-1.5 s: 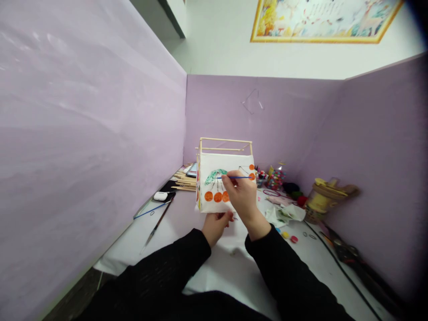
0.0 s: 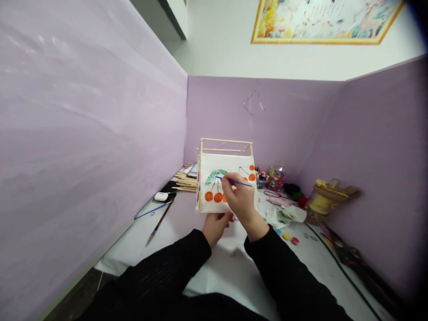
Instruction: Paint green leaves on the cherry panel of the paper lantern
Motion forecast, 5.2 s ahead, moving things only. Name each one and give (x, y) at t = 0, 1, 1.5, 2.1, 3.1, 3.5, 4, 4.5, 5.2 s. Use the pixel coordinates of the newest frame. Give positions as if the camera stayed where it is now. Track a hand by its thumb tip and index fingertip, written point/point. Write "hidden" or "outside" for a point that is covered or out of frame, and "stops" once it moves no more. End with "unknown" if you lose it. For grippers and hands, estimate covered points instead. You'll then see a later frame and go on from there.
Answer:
thin blue paintbrush: (234, 181) (235, 181) (244, 175) (238, 176) (242, 172) (246, 171) (251, 171) (331, 184) (285, 212)
right hand: (226, 179)/(223, 179) (227, 180)/(225, 182) (235, 173)/(234, 175) (231, 174)/(229, 177) (235, 171)/(233, 173) (238, 171)/(237, 170) (246, 173)/(241, 172) (312, 180)/(314, 180) (279, 214)/(278, 216)

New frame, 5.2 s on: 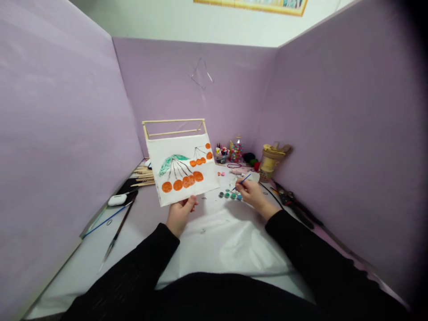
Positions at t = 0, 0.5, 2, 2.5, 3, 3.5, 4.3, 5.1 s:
thin blue paintbrush: (241, 182) (235, 185) (198, 156) stops
right hand: (236, 185)/(236, 187) (230, 189)/(231, 192) (189, 156)/(191, 158) (187, 157)/(188, 159) (187, 157)/(188, 159) (186, 158)/(187, 159) (187, 158)/(188, 159) (190, 156)/(190, 158)

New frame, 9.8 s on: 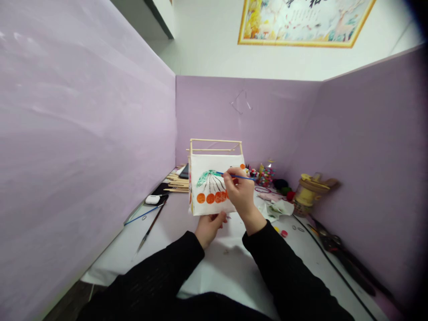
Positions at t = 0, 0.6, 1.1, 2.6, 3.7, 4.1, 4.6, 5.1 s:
thin blue paintbrush: (235, 177) (233, 178) (298, 176) (293, 198) (264, 205) (265, 211) (265, 215) (268, 214)
left hand: (226, 210)/(224, 220) (227, 211)/(225, 220) (220, 207)/(223, 219) (229, 212)/(226, 207) (233, 216)/(228, 215) stops
right hand: (226, 174)/(225, 176) (224, 175)/(222, 178) (289, 172)/(285, 169) (287, 197)/(282, 195) (259, 208)/(260, 212) (262, 214)/(268, 221) (262, 219)/(266, 224) (264, 218)/(267, 224)

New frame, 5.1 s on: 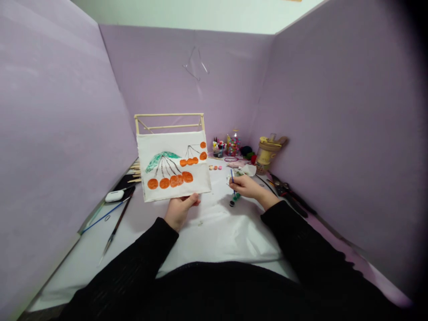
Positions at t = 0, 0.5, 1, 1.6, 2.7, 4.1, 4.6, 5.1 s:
paper lantern with wooden frame and painted cherries: (173, 159) (173, 159) (173, 158) (173, 158) (173, 158) (173, 158) (173, 158) (169, 170)
thin blue paintbrush: (233, 182) (235, 180) (234, 182) (234, 179) (235, 177) (234, 177) (234, 177) (250, 166)
left hand: (198, 194)/(195, 192) (198, 194)/(195, 191) (198, 194)/(195, 192) (198, 194)/(195, 191) (198, 194)/(195, 191) (198, 193)/(195, 192) (198, 193)/(194, 192) (195, 205)/(193, 204)
right hand: (230, 186)/(233, 190) (231, 186)/(234, 190) (230, 188)/(232, 192) (231, 185)/(232, 188) (231, 181)/(232, 184) (231, 181)/(231, 185) (230, 180)/(232, 183) (244, 168)/(242, 170)

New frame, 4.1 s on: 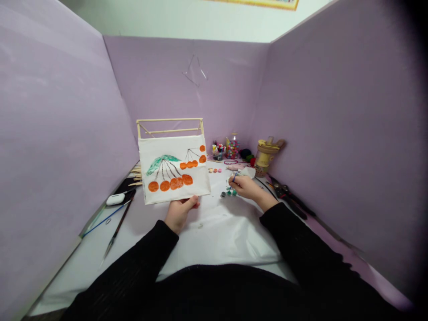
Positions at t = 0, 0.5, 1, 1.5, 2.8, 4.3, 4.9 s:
paper lantern with wooden frame and painted cherries: (173, 161) (173, 162) (170, 174) (173, 177) stops
thin blue paintbrush: (233, 180) (233, 180) (249, 168) (257, 180) (255, 205) hidden (261, 214)
strip of six small paint pots: (236, 193) (236, 193) (236, 193) (237, 191) (225, 207) (213, 215) (215, 228)
left hand: (198, 196)/(195, 194) (198, 196)/(194, 195) (195, 208)/(193, 206) (212, 224)/(214, 217) (207, 214)/(209, 206) (211, 216)/(214, 208) (213, 226)/(221, 219)
right hand: (231, 184)/(230, 188) (230, 182)/(231, 186) (243, 170)/(241, 173) (250, 193)/(246, 186) (243, 212)/(242, 202) unknown

